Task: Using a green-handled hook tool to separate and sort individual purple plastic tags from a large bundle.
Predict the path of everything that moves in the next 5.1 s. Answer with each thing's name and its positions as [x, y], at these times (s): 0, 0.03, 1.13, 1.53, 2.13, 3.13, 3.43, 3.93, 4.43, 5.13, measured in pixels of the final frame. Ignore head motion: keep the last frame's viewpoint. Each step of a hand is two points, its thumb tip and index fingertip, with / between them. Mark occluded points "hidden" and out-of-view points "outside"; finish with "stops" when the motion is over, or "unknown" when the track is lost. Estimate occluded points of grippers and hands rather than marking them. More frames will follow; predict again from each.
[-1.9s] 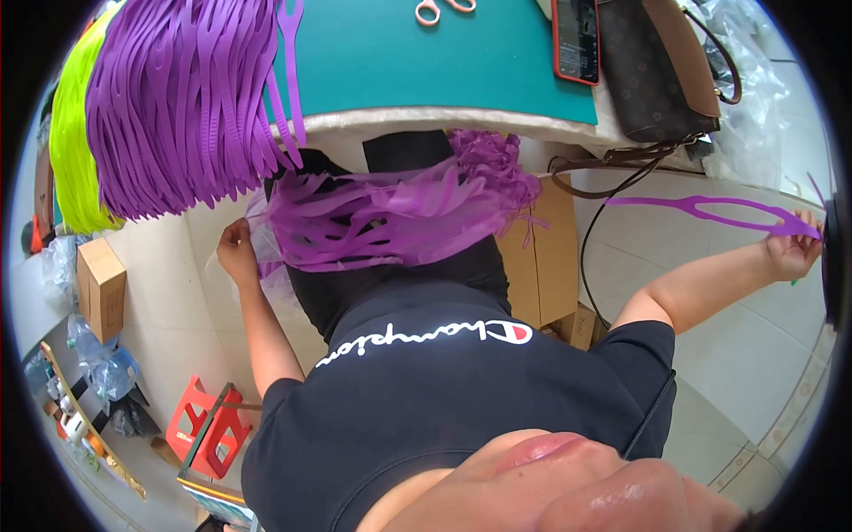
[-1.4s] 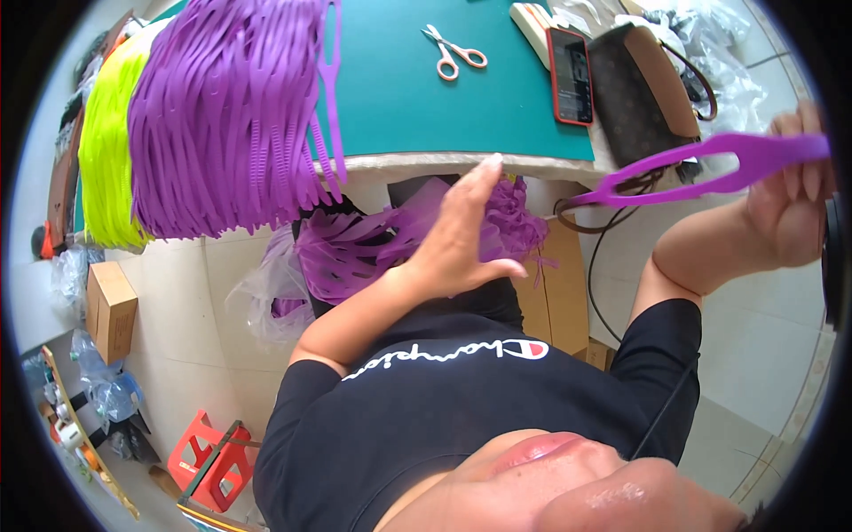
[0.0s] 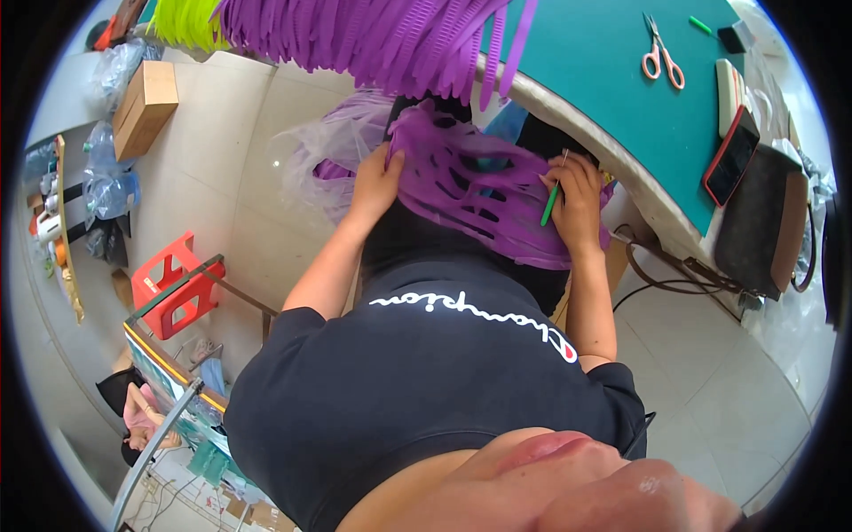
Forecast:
green-handled hook tool: [552, 197] [552, 198] [599, 239] [574, 244] [602, 236] [628, 238] [744, 279] [636, 245] [566, 250] [586, 234]
bundle of purple plastic tags: [473, 184] [473, 184] [528, 222] [512, 171] [515, 164] [528, 169] [520, 224] [510, 182] [498, 148] [498, 162]
left hand: [408, 157]/[402, 145] [405, 152]/[408, 142] [468, 176]/[501, 208] [470, 172]/[485, 145] [527, 181]/[524, 150] [518, 217]/[518, 175] [462, 271]/[476, 244] [511, 172]/[510, 162] [530, 154]/[528, 156] [503, 187]/[503, 165]
right hand: [550, 180]/[556, 173] [550, 183]/[557, 178] [568, 203]/[596, 223] [539, 219]/[577, 228] [574, 207]/[578, 199] [613, 192]/[618, 190] [745, 239]/[747, 233] [608, 220]/[607, 209] [539, 208]/[554, 202] [540, 214]/[574, 222]

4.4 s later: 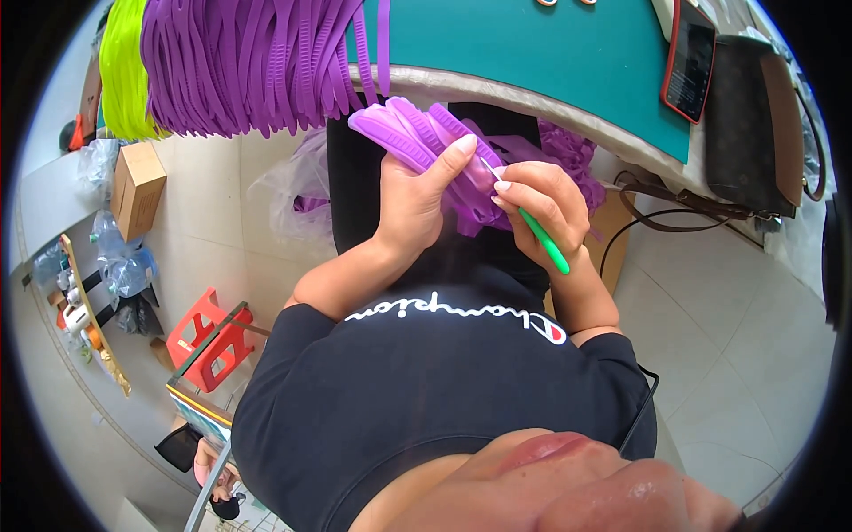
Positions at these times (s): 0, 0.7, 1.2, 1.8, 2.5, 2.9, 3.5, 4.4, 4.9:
green-handled hook tool: [535, 230] [556, 206] hidden hidden hidden [800, 133] [657, 171] [643, 183] [653, 216]
bundle of purple plastic tags: [426, 146] [435, 159] [408, 197] [411, 205] [415, 187] stops
long purple plastic tag: hidden hidden [561, 198] [715, 280] [775, 238] [605, 59] [561, 136] [553, 133] [553, 158]
left hand: [468, 139]/[468, 142] [459, 180]/[454, 157] [323, 165]/[332, 157] [314, 202]/[321, 192] [456, 205]/[452, 153] [545, 141]/[522, 115] [550, 146]/[548, 121] [547, 142]/[544, 121] [534, 174]/[533, 145]
right hand: [496, 193]/[505, 184] [499, 198]/[538, 197] [777, 290]/[770, 279] unknown

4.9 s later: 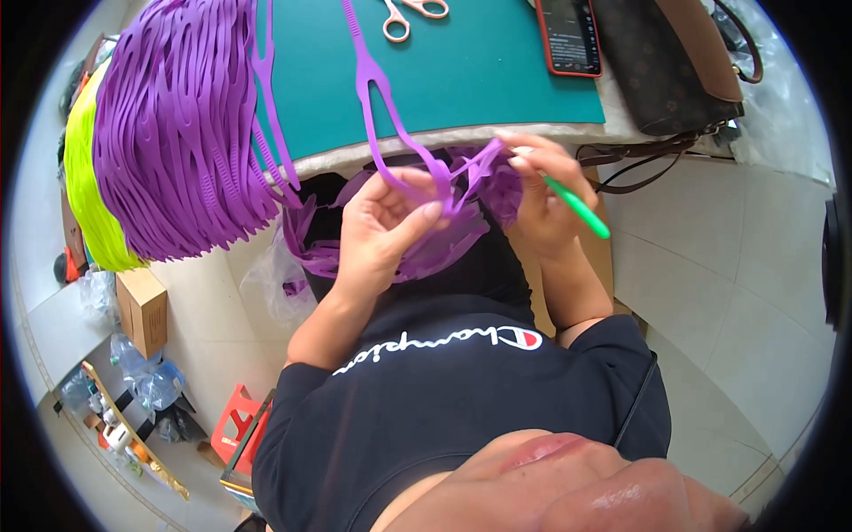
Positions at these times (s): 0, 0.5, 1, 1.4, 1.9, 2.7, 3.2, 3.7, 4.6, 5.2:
green-handled hook tool: [564, 196] [664, 182] [635, 179] [518, 195] outside outside [459, 245] [545, 238] [506, 249] [473, 213]
bundle of purple plastic tags: [433, 246] [433, 246] [433, 246] [433, 246] [433, 246] [391, 244] [378, 245] [368, 260] [366, 237] [342, 218]
long purple plastic tag: [443, 186] [314, 193] [300, 183] [383, 241] outside hidden hidden hidden hidden hidden
left hand: [436, 207]/[427, 180] [296, 205]/[288, 183] [270, 194]/[269, 165] [387, 252]/[393, 196] [352, 259]/[366, 223] [303, 253]/[280, 248] [303, 233]/[326, 218] [331, 287]/[306, 209] [326, 233]/[341, 203] [380, 223]/[365, 195]
right hand: [516, 159]/[523, 152] [645, 145]/[643, 141] [604, 171]/[600, 173] [497, 157]/[468, 166] outside outside/[311, 12] [437, 225]/[455, 222] [490, 236]/[521, 216] [457, 263]/[477, 236] [435, 221]/[428, 209]

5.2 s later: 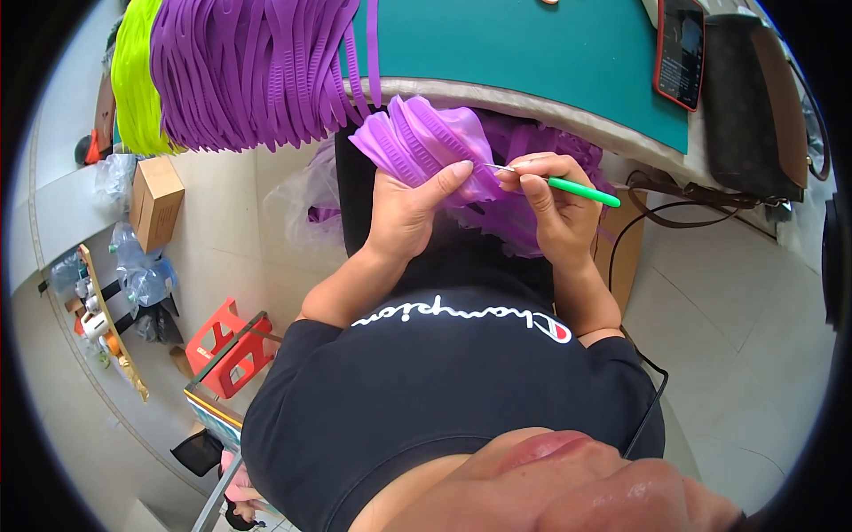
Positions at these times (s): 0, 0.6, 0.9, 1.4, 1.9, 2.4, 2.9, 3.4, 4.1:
green-handled hook tool: [566, 186] [571, 211] [742, 257] [635, 147] [535, 228] [635, 201] [660, 95] [588, 176] [659, 81]
bundle of purple plastic tags: [426, 146] [423, 152] [425, 200] [426, 203] [438, 152] [435, 171] [436, 180] stops
left hand: [467, 164]/[457, 132] [469, 186]/[461, 150] [430, 240]/[432, 223] [421, 241]/[447, 181] [466, 142]/[467, 140] [443, 140]/[438, 140] [451, 158]/[446, 153] [457, 158]/[454, 154] [458, 163]/[457, 159]
right hand: [527, 180]/[521, 167] [538, 162]/[544, 154] [747, 197]/[756, 188] [590, 144]/[582, 135] [499, 188]/[501, 180] [591, 170]/[587, 157] [637, 54]/[656, 59] [552, 146]/[575, 146] [633, 50]/[666, 58]

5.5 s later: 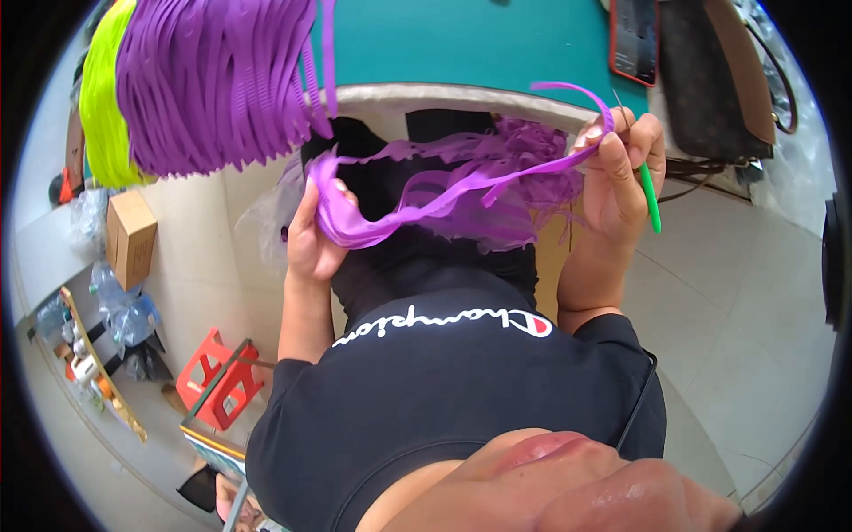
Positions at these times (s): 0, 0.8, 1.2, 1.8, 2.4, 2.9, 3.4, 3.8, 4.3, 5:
green-handled hook tool: [646, 181] [518, 194] [505, 211] [584, 125] [492, 240] [503, 189] [644, 214] [538, 188] [518, 183] [597, 142]
bundle of purple plastic tags: [366, 223] [385, 157] [386, 157] [380, 192] [386, 168] [384, 167] [380, 205] [379, 202] [396, 173] [418, 215]
left hand: [307, 183]/[338, 179] [422, 171]/[417, 145] [424, 180]/[415, 151] [406, 229]/[410, 213] [417, 160]/[420, 163] [419, 182]/[416, 169] [347, 180]/[352, 175] [370, 200]/[385, 173] [424, 183]/[416, 153] [428, 286]/[434, 249]
right hand: [613, 139]/[634, 155] [512, 178]/[471, 191] [479, 170]/[469, 181] [574, 96]/[535, 139] [437, 217]/[460, 203] [451, 179]/[483, 176] [612, 267]/[620, 232] [489, 161]/[469, 139] [474, 179]/[467, 176] [547, 100]/[543, 95]

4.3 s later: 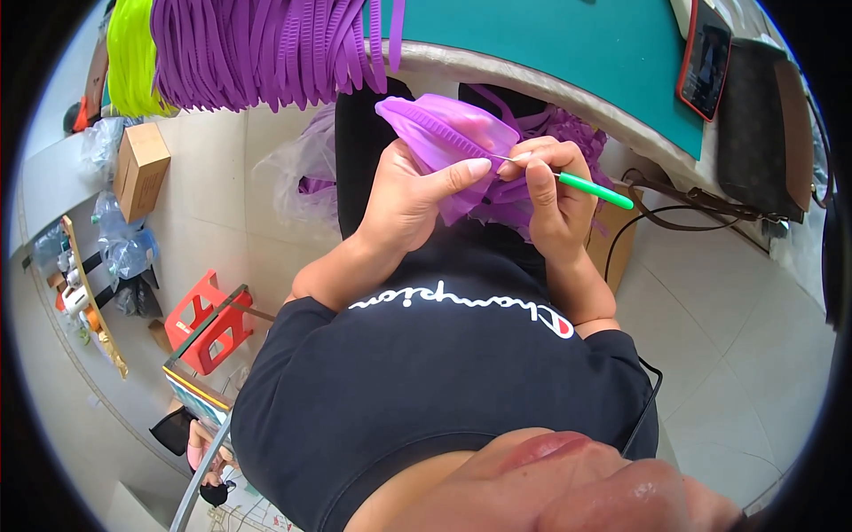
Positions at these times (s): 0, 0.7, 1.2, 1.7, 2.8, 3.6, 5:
green-handled hook tool: [576, 182] [658, 161] [626, 145] [540, 223] [539, 281] [560, 212] [651, 126]
bundle of purple plastic tags: [453, 144] [468, 192] [429, 153] [437, 135] [433, 180] [443, 154] [398, 224]
left hand: [482, 160]/[476, 127] [462, 267]/[473, 229] [459, 157]/[459, 149] [475, 129]/[476, 131] [406, 163]/[404, 140] [464, 180]/[455, 121] [347, 220]/[369, 217]
right hand: [534, 167]/[525, 162] [620, 108]/[615, 102] [571, 121]/[560, 115] [495, 174]/[500, 162] [481, 302]/[528, 288] [521, 201]/[492, 168] [628, 102]/[611, 104]

